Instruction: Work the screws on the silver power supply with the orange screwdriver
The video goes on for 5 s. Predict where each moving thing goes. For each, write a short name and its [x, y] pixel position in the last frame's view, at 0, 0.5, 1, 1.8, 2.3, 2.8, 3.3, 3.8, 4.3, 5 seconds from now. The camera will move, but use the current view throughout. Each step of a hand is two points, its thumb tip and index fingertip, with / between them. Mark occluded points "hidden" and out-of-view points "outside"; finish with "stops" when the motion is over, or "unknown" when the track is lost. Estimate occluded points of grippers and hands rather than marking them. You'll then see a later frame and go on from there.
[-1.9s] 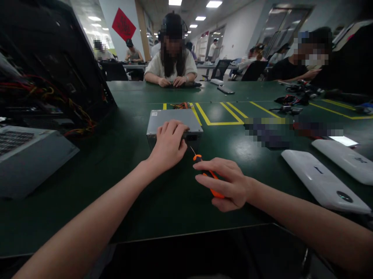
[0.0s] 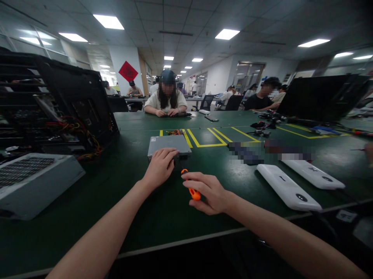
orange and black screwdriver: [189, 183] [193, 179] [190, 186] [186, 186] [188, 186] [192, 184] [199, 177] [197, 179] [189, 186] [184, 186]
right hand: [191, 205]/[185, 186] [189, 198]/[188, 188] [188, 210]/[189, 189] [188, 208]/[183, 190] [188, 206]/[187, 188] [186, 205]/[189, 188] [191, 187]/[195, 176] [189, 188]/[189, 178] [188, 208]/[185, 188] [187, 209]/[180, 193]

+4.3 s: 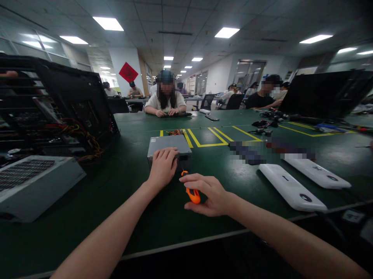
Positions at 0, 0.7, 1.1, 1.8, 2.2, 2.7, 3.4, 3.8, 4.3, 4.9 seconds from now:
orange and black screwdriver: [189, 187] [183, 188] [184, 188] [186, 188] [192, 178] [189, 183] [191, 181] [198, 177] [191, 187] [190, 185]
left hand: [175, 159]/[180, 154] [175, 160]/[180, 154] [175, 161]/[179, 154] [177, 162]/[180, 154] [177, 163]/[180, 154] [176, 163]/[179, 154] [179, 164]/[183, 160] [180, 162]/[183, 162] [172, 161]/[176, 150] [175, 160]/[176, 153]
right hand: [188, 210]/[184, 189] [187, 210]/[180, 195] [185, 211]/[176, 195] [181, 209]/[183, 193] [189, 189]/[189, 185] [187, 200]/[183, 187] [188, 191]/[184, 184] [234, 180]/[218, 158] [183, 198]/[185, 194] [190, 207]/[186, 187]

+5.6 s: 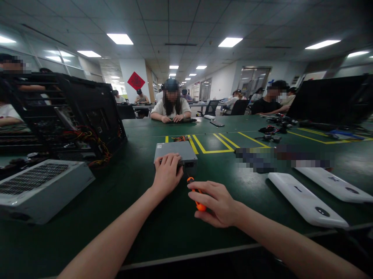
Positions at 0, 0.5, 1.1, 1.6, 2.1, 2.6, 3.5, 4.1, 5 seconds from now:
orange and black screwdriver: [196, 194] [195, 193] [198, 187] [199, 191] [197, 192] [194, 194] [204, 182] [198, 192] [201, 185]
left hand: [181, 167]/[182, 159] [181, 167]/[182, 159] [181, 168]/[182, 159] [185, 170]/[188, 169] [181, 168]/[184, 157] stops
right hand: [197, 215]/[191, 197] [196, 214]/[192, 197] [196, 203]/[192, 197] [196, 205]/[194, 194] [195, 207]/[191, 194] [195, 208]/[190, 196] [199, 191]/[196, 189] [196, 196]/[190, 195] [198, 194]/[192, 192]

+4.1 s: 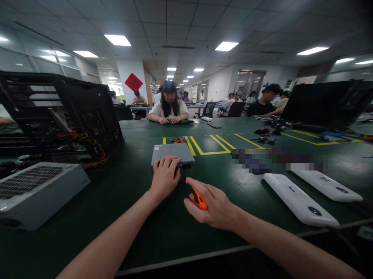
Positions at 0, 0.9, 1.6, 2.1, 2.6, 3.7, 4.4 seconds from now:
orange and black screwdriver: [195, 194] [198, 187] [195, 191] [197, 187] [195, 193] [190, 193] [198, 186]
right hand: [193, 198]/[187, 197] [196, 196]/[190, 193] [194, 200]/[188, 196] [195, 198]/[191, 195] [196, 199]/[189, 197] [195, 199]/[184, 192] [199, 194]/[195, 190]

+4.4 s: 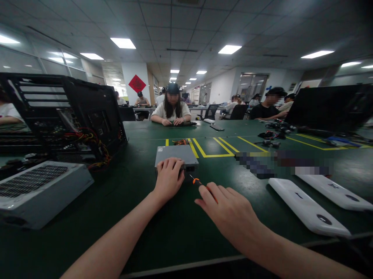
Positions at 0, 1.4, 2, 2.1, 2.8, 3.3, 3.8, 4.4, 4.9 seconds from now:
right hand: [204, 199]/[200, 194] [200, 198]/[200, 194] [199, 198]/[202, 193] [203, 200]/[200, 195] [202, 193]/[204, 190] [203, 193]/[201, 186] [201, 191]/[201, 188] [205, 198]/[196, 193] [207, 199]/[200, 193]

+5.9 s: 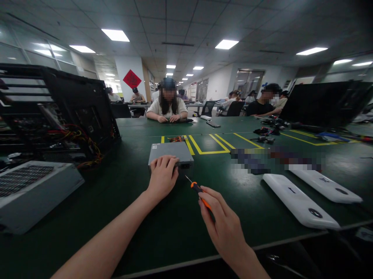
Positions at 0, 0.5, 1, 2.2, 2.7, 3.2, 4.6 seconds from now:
orange and black screwdriver: [202, 195] [200, 192] [185, 198] [191, 196] [193, 197] [193, 196] [190, 200]
right hand: [206, 204]/[198, 194] [203, 202]/[197, 193] [182, 209]/[178, 210] [194, 221]/[188, 208] [196, 220]/[189, 204] [194, 219]/[193, 201] [188, 226]/[189, 205]

